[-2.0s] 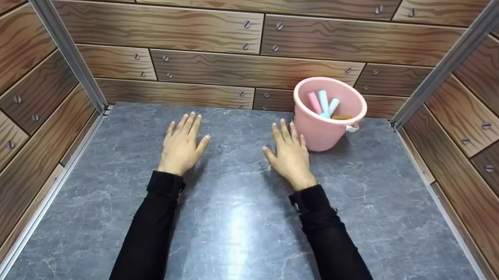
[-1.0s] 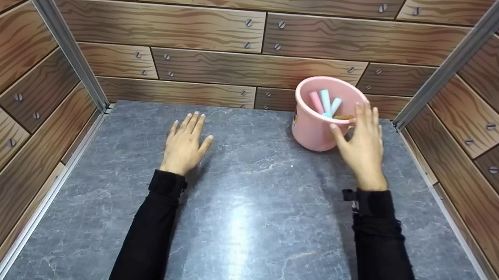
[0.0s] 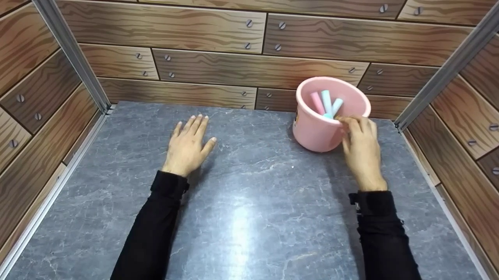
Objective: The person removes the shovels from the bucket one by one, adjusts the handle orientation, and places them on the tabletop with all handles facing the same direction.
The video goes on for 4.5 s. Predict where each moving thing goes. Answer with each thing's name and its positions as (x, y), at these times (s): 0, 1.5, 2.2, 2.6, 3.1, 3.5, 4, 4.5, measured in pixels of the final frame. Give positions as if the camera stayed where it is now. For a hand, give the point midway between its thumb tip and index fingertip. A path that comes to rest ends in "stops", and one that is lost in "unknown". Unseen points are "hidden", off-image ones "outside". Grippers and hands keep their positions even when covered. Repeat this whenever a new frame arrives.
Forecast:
pink plastic bucket: (330, 114) (328, 126) (329, 126) (329, 126) (330, 126) (329, 126) (324, 127) (311, 128)
light blue toy shovel: hidden (334, 132) (334, 132) (334, 132) (334, 132) (334, 132) (334, 132) (320, 132)
right hand: (346, 129) (367, 129) (362, 131) (363, 131) (362, 131) (362, 131) (357, 131) (345, 132)

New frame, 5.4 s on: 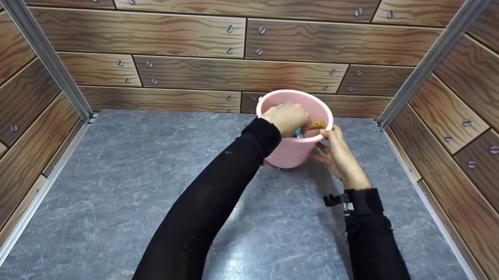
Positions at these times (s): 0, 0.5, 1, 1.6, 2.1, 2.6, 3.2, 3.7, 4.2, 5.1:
light blue toy shovel: (298, 132) (296, 129) (284, 115) (277, 99) (272, 86) (258, 78) (237, 87) (211, 94) (189, 99) (160, 115)
left hand: (304, 138) (296, 134) (290, 124) (284, 107) (278, 91) (266, 83) (242, 92) (216, 101) (195, 106) (166, 120)

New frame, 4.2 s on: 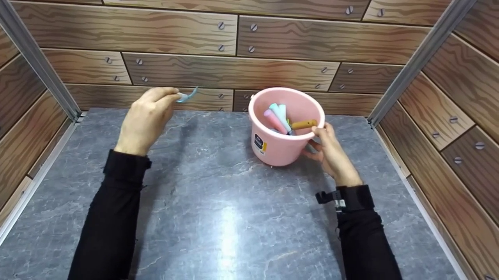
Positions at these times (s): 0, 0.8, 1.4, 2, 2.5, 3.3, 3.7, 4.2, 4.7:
light blue toy shovel: (180, 97) (151, 114) (143, 125) (142, 125) (144, 124) (148, 124) stops
left hand: (186, 104) (156, 119) (153, 127) (151, 129) (151, 134) (157, 139) (156, 142) (155, 145) (155, 149)

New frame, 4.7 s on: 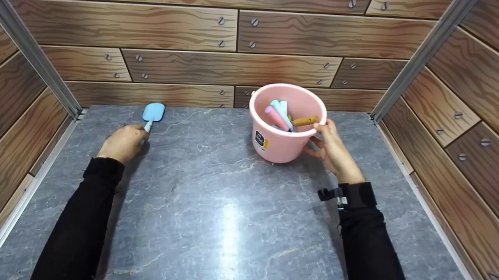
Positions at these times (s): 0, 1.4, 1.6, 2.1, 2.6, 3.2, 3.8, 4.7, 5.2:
left hand: (156, 146) (201, 121) (209, 118) (226, 113) (242, 112) (267, 111) (280, 113) (285, 122) (290, 124)

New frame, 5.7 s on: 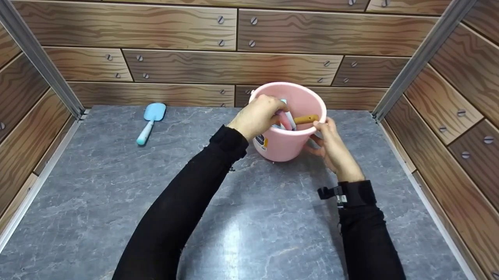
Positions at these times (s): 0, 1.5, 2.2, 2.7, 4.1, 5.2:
purple shovel with pink handle: (284, 121) (281, 105) (277, 95) (269, 86) (228, 87) (201, 103)
left hand: (291, 122) (283, 103) (277, 96) (268, 91) (227, 94) (203, 110)

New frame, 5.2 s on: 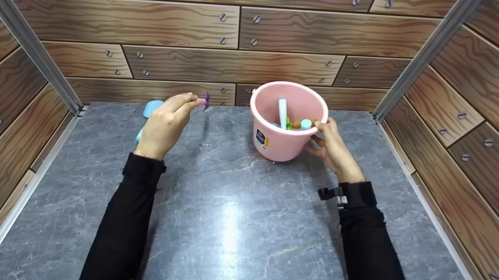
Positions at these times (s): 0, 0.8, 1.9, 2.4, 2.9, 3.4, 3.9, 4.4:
purple shovel with pink handle: (202, 101) (188, 112) (181, 119) (178, 124) (175, 125) (172, 124) stops
left hand: (204, 108) (191, 119) (185, 127) (184, 130) (183, 136) (179, 138) (179, 140) (176, 145)

